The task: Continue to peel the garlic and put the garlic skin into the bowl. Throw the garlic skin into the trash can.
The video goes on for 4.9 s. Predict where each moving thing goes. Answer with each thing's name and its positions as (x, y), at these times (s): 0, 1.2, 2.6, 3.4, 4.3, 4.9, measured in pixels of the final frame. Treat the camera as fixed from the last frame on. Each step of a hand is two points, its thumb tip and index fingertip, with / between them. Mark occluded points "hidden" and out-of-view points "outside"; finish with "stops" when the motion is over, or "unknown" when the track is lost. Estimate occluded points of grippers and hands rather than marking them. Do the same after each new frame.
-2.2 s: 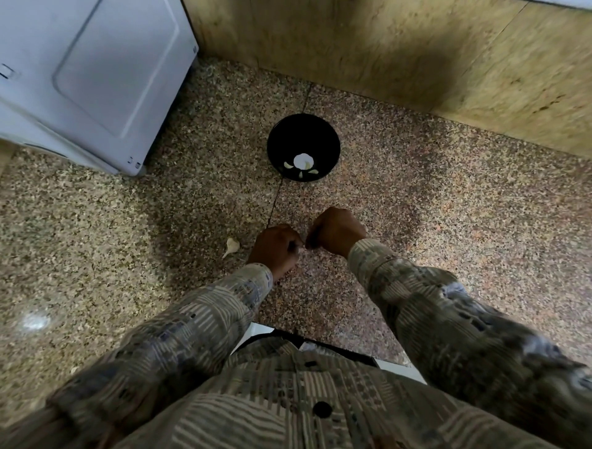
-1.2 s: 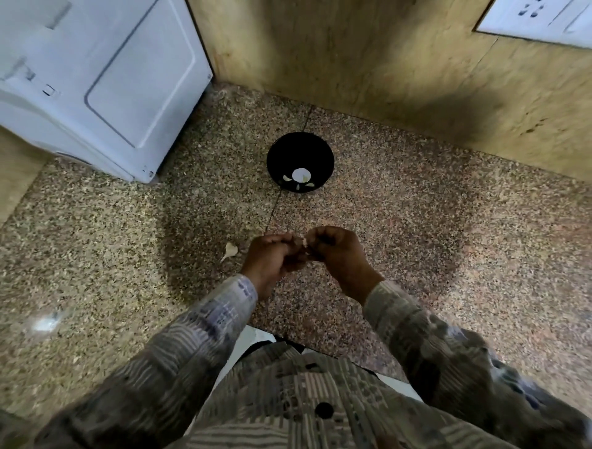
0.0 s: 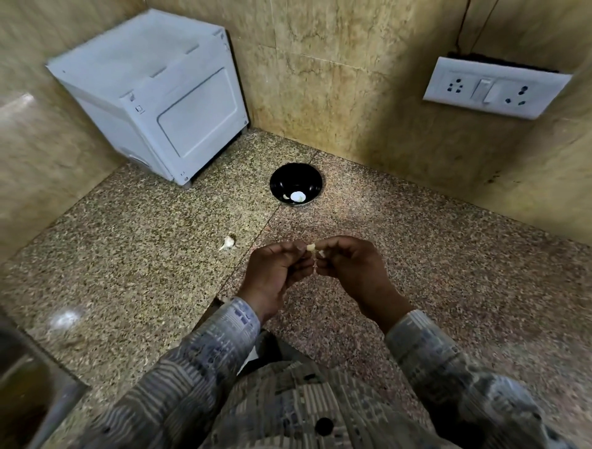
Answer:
garlic clove: (312, 248) hidden (273, 231) stops
left hand: (301, 249)/(306, 249) (262, 252)/(264, 254) (251, 324)/(261, 325) outside outside outside
right hand: (328, 252)/(318, 249) (271, 250)/(265, 246) (247, 355)/(251, 325) outside outside outside

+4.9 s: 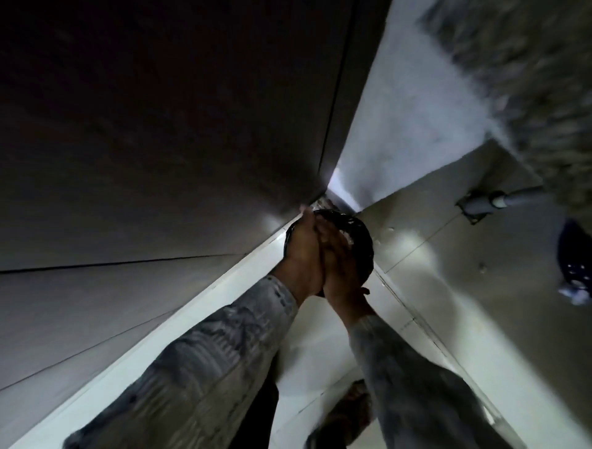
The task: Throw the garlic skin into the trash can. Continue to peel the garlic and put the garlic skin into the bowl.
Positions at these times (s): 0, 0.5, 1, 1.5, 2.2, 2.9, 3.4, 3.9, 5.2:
left hand: (313, 212)/(337, 221) (315, 353)/(330, 192) unknown
right hand: (321, 236)/(321, 222) (436, 386)/(453, 217) unknown

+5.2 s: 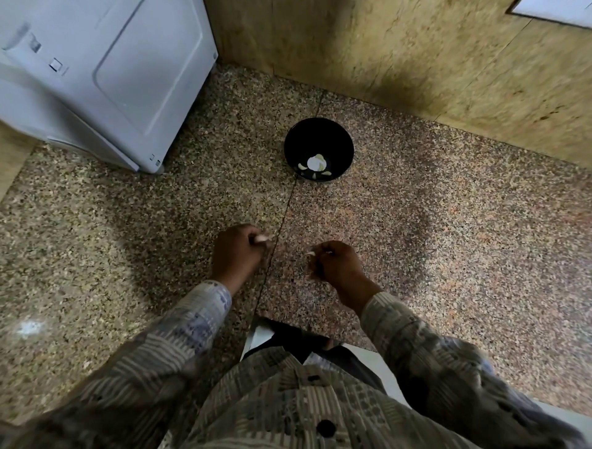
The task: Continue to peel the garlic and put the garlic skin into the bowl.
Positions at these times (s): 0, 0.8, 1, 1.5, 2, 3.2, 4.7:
garlic clove: (311, 254) (315, 253) (316, 253) (315, 254) (316, 253) (354, 261) (434, 275)
left hand: (270, 242)/(261, 232) (312, 256)/(309, 258) (309, 259)/(309, 256) (308, 258)/(310, 257) (310, 257)/(310, 256) (348, 260)/(351, 261) (422, 276)/(433, 267)
right hand: (319, 255)/(313, 255) (321, 249)/(319, 254) (321, 249)/(322, 251) (324, 245)/(322, 250) (324, 245)/(322, 251) (361, 265)/(360, 257) (441, 275)/(429, 270)

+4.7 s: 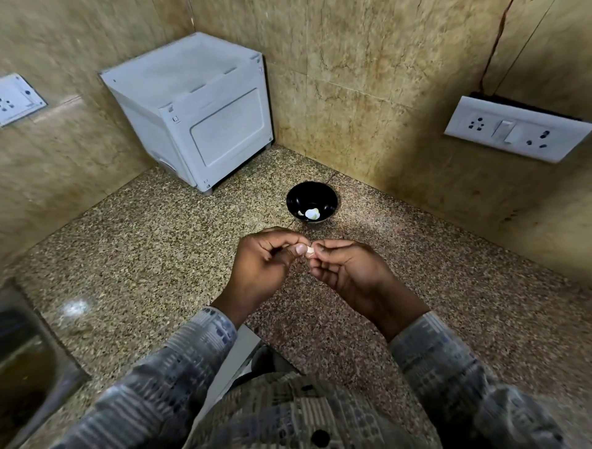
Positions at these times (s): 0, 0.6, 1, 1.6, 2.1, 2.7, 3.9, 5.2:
garlic clove: (309, 250) (296, 252) (283, 238) (282, 238) (284, 237) (286, 238) (279, 231) (290, 240)
left hand: (300, 248)/(306, 241) (286, 248)/(292, 244) (272, 230)/(278, 226) (274, 228)/(279, 224) (273, 226)/(279, 224) (276, 233)/(281, 226) (270, 224)/(277, 222) (280, 232)/(283, 231)
right hand: (315, 252)/(308, 248) (302, 253)/(298, 256) (286, 234)/(282, 239) (283, 237)/(281, 243) (286, 235)/(279, 233) (284, 234)/(279, 235) (278, 227)/(277, 228) (287, 235)/(286, 233)

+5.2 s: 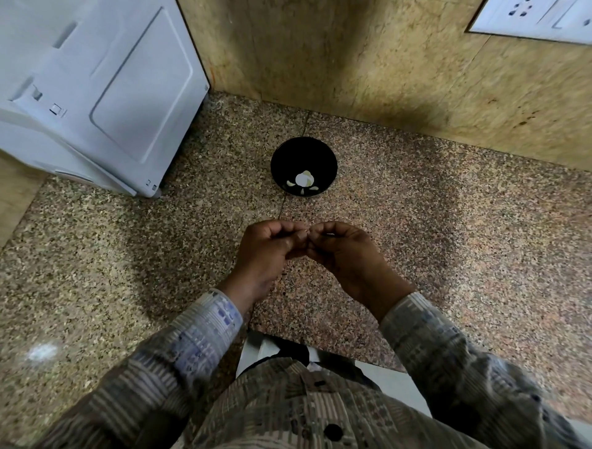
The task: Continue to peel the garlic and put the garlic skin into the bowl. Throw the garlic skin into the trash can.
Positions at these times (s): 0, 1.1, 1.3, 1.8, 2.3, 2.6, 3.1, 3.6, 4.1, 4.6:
garlic clove: (308, 234) (293, 235) stops
left hand: (301, 234)/(302, 229) (289, 338)/(310, 352) (298, 350)/(320, 360) (299, 369)/(326, 366) outside outside outside outside outside outside
right hand: (313, 237)/(310, 233) (324, 245)/(318, 244) (310, 273)/(312, 271) (325, 344)/(319, 344) outside outside outside outside outside outside

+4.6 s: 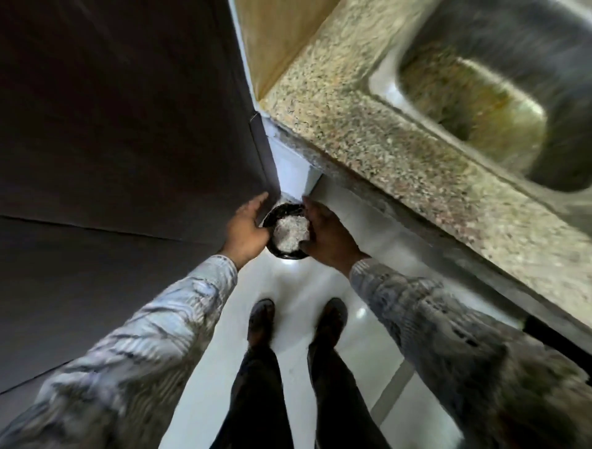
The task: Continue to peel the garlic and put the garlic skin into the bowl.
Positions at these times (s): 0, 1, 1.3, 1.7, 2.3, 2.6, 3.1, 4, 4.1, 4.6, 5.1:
left hand: (271, 231)/(267, 200) outside outside outside outside outside outside outside outside outside outside
right hand: (300, 245)/(306, 197) outside outside outside outside outside outside outside outside outside outside

